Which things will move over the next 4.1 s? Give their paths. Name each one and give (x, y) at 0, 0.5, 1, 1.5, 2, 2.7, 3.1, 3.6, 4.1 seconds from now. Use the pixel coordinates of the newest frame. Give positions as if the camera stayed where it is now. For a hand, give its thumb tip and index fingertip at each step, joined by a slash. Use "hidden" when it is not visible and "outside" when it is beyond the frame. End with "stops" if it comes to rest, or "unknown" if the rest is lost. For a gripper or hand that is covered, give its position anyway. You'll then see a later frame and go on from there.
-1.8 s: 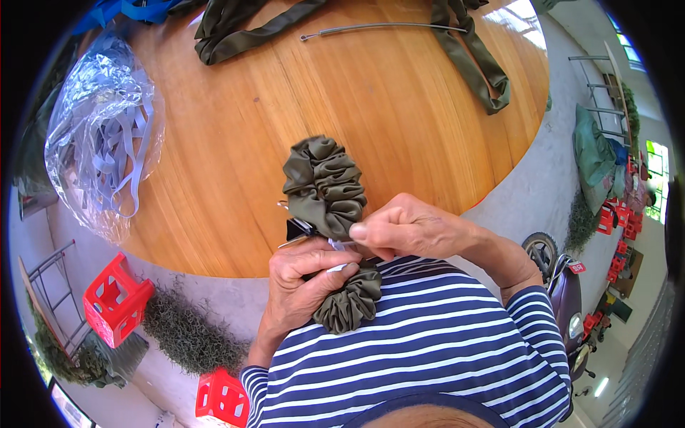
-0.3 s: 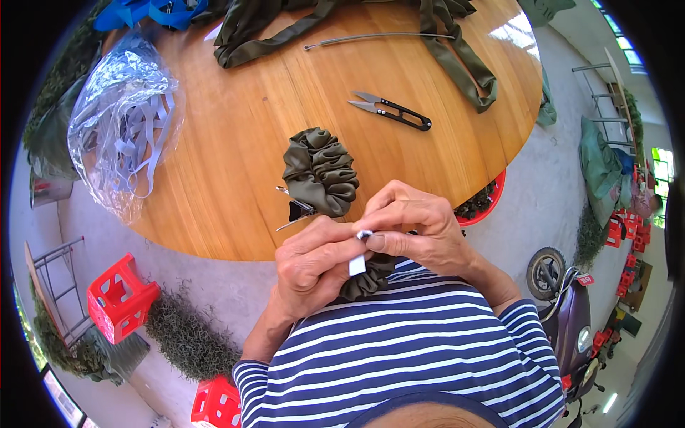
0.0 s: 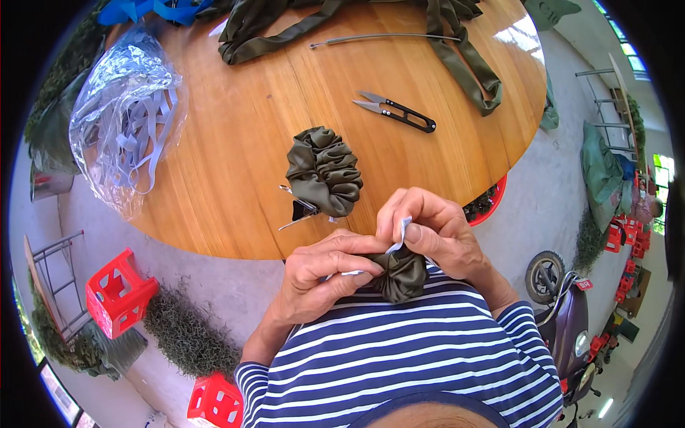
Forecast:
olive green scrunchie: (399, 275) (394, 290) (397, 279) (403, 276) (412, 261) (431, 246) hidden hidden hidden
olive green scrunchie: (323, 172) (323, 172) (323, 172) (323, 172) (323, 172) (323, 172) (323, 172) (323, 172) (334, 148)
black binder clip: (302, 209) (302, 209) (302, 209) (302, 209) (302, 209) (302, 209) (302, 209) (302, 209) (306, 167)
left hand: (370, 280)/(379, 266) (381, 257)/(392, 234) (385, 249)/(387, 230) (393, 261)/(399, 237) (406, 247)/(393, 196) (409, 262)/(410, 258) (351, 268)/(353, 261) (324, 245)/(329, 244) (332, 215)/(322, 188)
right hand: (406, 228)/(400, 234) (384, 253)/(377, 255) (399, 229)/(391, 241) (409, 251)/(415, 241) (413, 226)/(425, 223) (446, 261)/(456, 254) (521, 195)/(525, 189) (354, 218)/(340, 210) (344, 205)/(349, 195)

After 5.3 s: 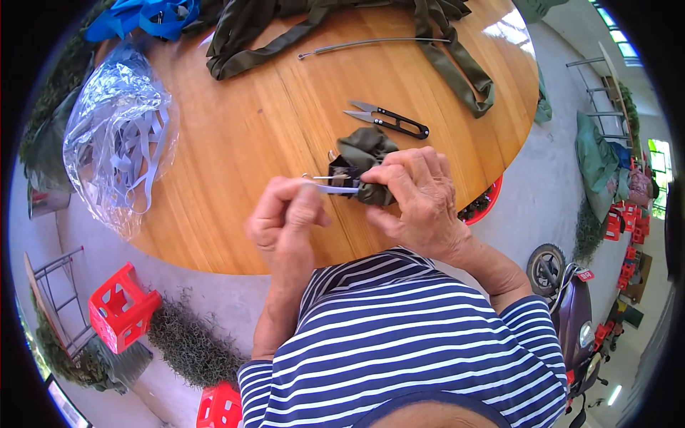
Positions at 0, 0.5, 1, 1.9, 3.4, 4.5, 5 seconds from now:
olive green scrunchie: (368, 160) (386, 177) (366, 206) (367, 215) (357, 223) (357, 234) (369, 227)
black binder clip: (342, 177) (361, 160) (357, 176) (352, 149) (354, 81) stops
left hand: (312, 187)/(316, 187) (325, 166)/(332, 166) (315, 156)/(324, 157) (361, 193)/(359, 194) (343, 199)/(344, 197) (351, 202)/(348, 181) (360, 207)/(359, 198)
right hand: (379, 200)/(375, 180) (374, 224)/(384, 188) (360, 153)/(364, 157) (365, 161)/(379, 144) (355, 181)/(355, 172) (365, 179)/(361, 200) (372, 190)/(370, 190)

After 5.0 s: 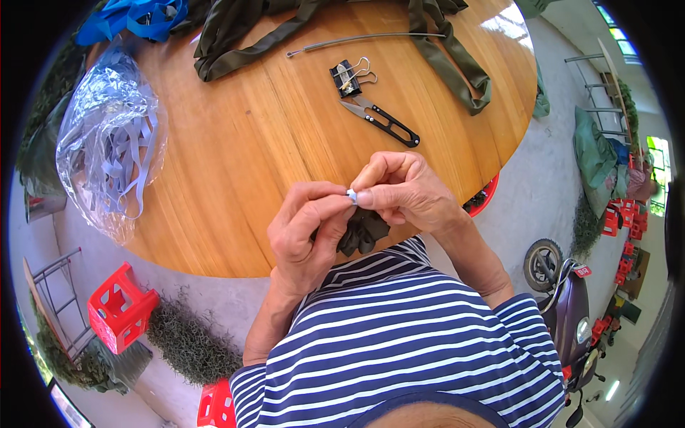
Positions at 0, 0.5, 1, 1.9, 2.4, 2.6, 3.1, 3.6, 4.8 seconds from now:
olive green scrunchie: (362, 229) (362, 227) (359, 226) (356, 131) (385, 222) (391, 236) (389, 224) (381, 212) (366, 204)
left hand: (351, 209)/(350, 201) (355, 206)/(347, 170) (335, 187)/(335, 175) (341, 172)/(340, 171) (332, 186)/(334, 192) (368, 206)/(359, 208) (366, 190)/(364, 177) (381, 204)/(372, 169) (359, 169)/(359, 171)
right hand: (364, 193)/(361, 192) (368, 186)/(373, 187) (361, 186)/(369, 185) (366, 183)/(365, 161) (381, 190)/(379, 191) (370, 198)/(366, 205) (378, 173)/(375, 192) (384, 196)/(384, 185) (380, 168)/(386, 160)

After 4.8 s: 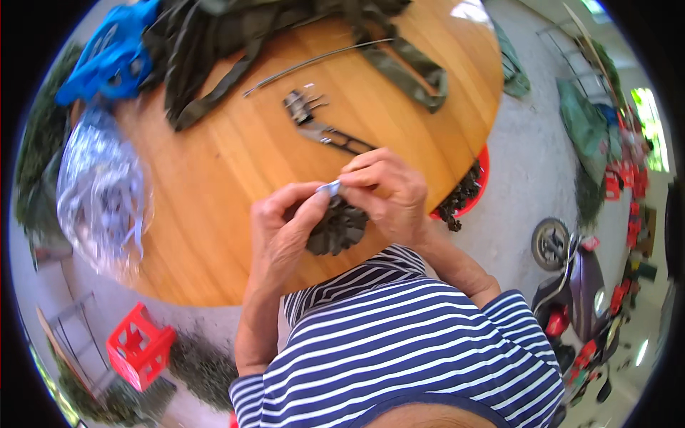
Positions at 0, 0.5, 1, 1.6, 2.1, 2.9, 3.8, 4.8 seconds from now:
olive green scrunchie: (334, 225) (362, 204) (475, 166) hidden hidden hidden hidden hidden
long white elastic strip: hidden hidden hidden hidden hidden (136, 240) (214, 226) (216, 222)
thin metal threading rod: (316, 58) (316, 58) (316, 58) (316, 58) (292, 61) (319, 54) stops
left hand: (320, 193)/(325, 194) (312, 192)/(311, 204) (400, 234)/(401, 235) (341, 220)/(342, 224) (252, 220)/(260, 220) (138, 278)/(141, 273) (173, 253)/(188, 248) (306, 221)/(282, 171)
right hand: (343, 188)/(345, 180) (403, 218)/(410, 216) (489, 153)/(490, 159) (435, 74)/(434, 65) (333, 56)/(333, 47) (150, 210)/(142, 207) (299, 251)/(303, 246) (312, 220)/(322, 212)

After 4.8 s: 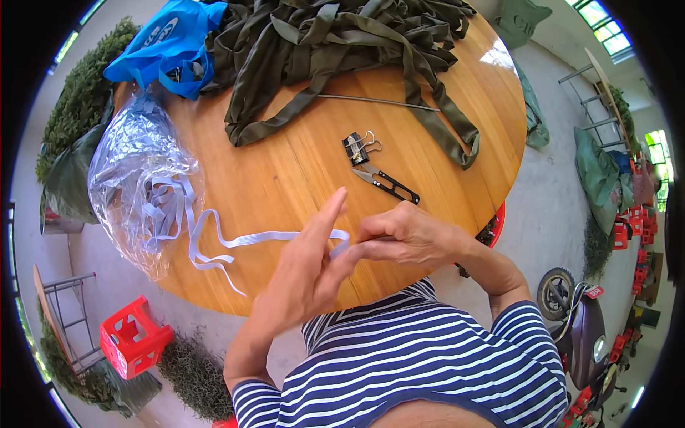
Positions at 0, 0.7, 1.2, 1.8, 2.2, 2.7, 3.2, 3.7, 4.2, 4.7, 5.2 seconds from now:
black binder clip: (355, 148) (355, 148) (355, 148) (355, 148) (344, 170) (364, 157) (362, 164) (361, 173) stops
long white elastic strip: (273, 235) (269, 233) (267, 220) (257, 229) (260, 229) (252, 230) stops
left hand: (358, 249)/(342, 202) (366, 225)/(370, 209) (356, 212)/(361, 204) (327, 164)/(333, 170) (333, 172)/(339, 175) (322, 175)/(323, 183) (322, 179)/(319, 187) (326, 185)/(322, 192) (323, 183)/(317, 190) (330, 189)/(327, 196) (325, 184)/(322, 191)
right hand: (361, 249)/(367, 244) (366, 224)/(364, 221) (374, 207)/(372, 199) (359, 136)/(370, 146) (339, 145)/(360, 163) (363, 122)/(382, 157) (362, 125)/(383, 164) (358, 132)/(383, 170) stops

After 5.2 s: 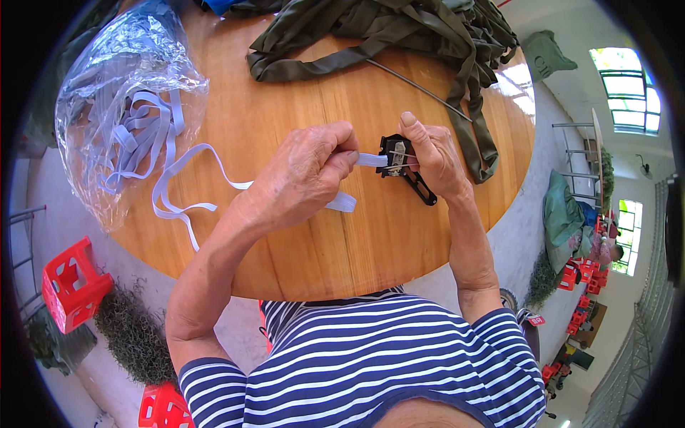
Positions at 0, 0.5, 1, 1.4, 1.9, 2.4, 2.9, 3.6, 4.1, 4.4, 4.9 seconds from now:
black binder clip: (395, 156) (393, 156) (383, 161) (459, 125) (471, 156) (451, 164) (428, 156) (421, 160) (408, 174) (474, 146) (507, 146)
long white elastic strip: (244, 185) (248, 185) (252, 184) (246, 184) (334, 192) (340, 182) (294, 196) (252, 201) (253, 198) (365, 170) (359, 156)
left hand: (354, 155)/(346, 162) (357, 159)/(350, 164) (360, 165)/(353, 168) (360, 168)/(350, 172) (351, 151)/(334, 127) (411, 113)/(396, 106) (428, 154)/(422, 155) (403, 165)/(398, 173) (391, 180)/(391, 182) (380, 191)/(380, 190) (353, 170)/(341, 171)
right hand: (408, 112)/(411, 159) (407, 111)/(408, 155) (394, 121)/(403, 159) (473, 96)/(465, 122) (491, 116)/(473, 149) (459, 155)/(461, 146) (444, 139)/(429, 145) (441, 117)/(429, 155) (423, 140)/(421, 163) (491, 125)/(480, 135) (508, 116)/(506, 102)

